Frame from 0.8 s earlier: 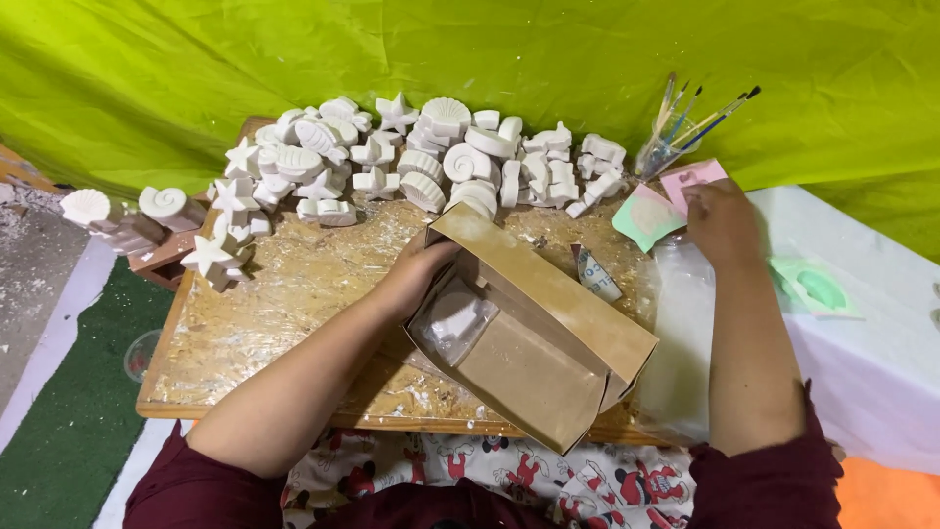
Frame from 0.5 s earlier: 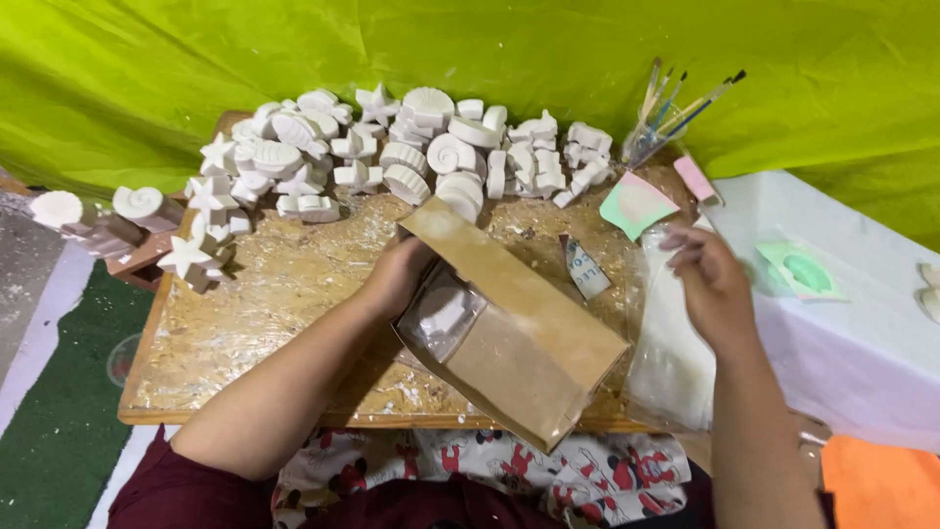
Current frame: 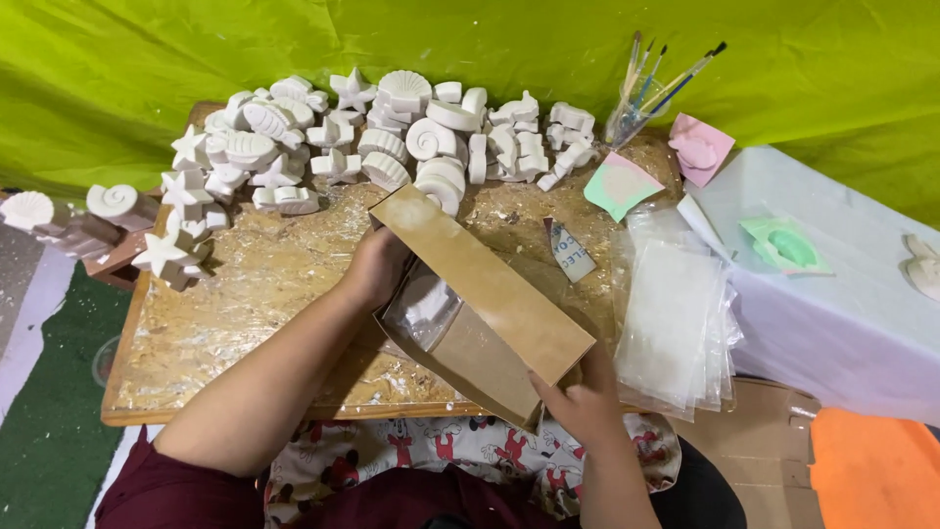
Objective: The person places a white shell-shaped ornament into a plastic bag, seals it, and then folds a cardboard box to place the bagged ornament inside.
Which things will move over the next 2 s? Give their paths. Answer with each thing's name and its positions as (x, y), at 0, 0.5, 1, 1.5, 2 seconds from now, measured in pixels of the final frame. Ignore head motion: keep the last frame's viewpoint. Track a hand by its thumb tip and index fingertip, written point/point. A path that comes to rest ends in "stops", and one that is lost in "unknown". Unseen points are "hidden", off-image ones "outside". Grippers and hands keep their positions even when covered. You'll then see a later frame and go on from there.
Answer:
brown cardboard box with lid: (482, 306) (535, 295) (698, 261) (679, 270) (679, 270)
left hand: (422, 230)/(427, 208) (409, 229)/(436, 198) (408, 202)/(429, 204) (392, 195)/(399, 197) (393, 193)/(394, 203)
right hand: (533, 372)/(564, 324) (607, 334)/(633, 321) (761, 320)/(758, 340) (727, 331)/(808, 345) (525, 361)/(527, 349)

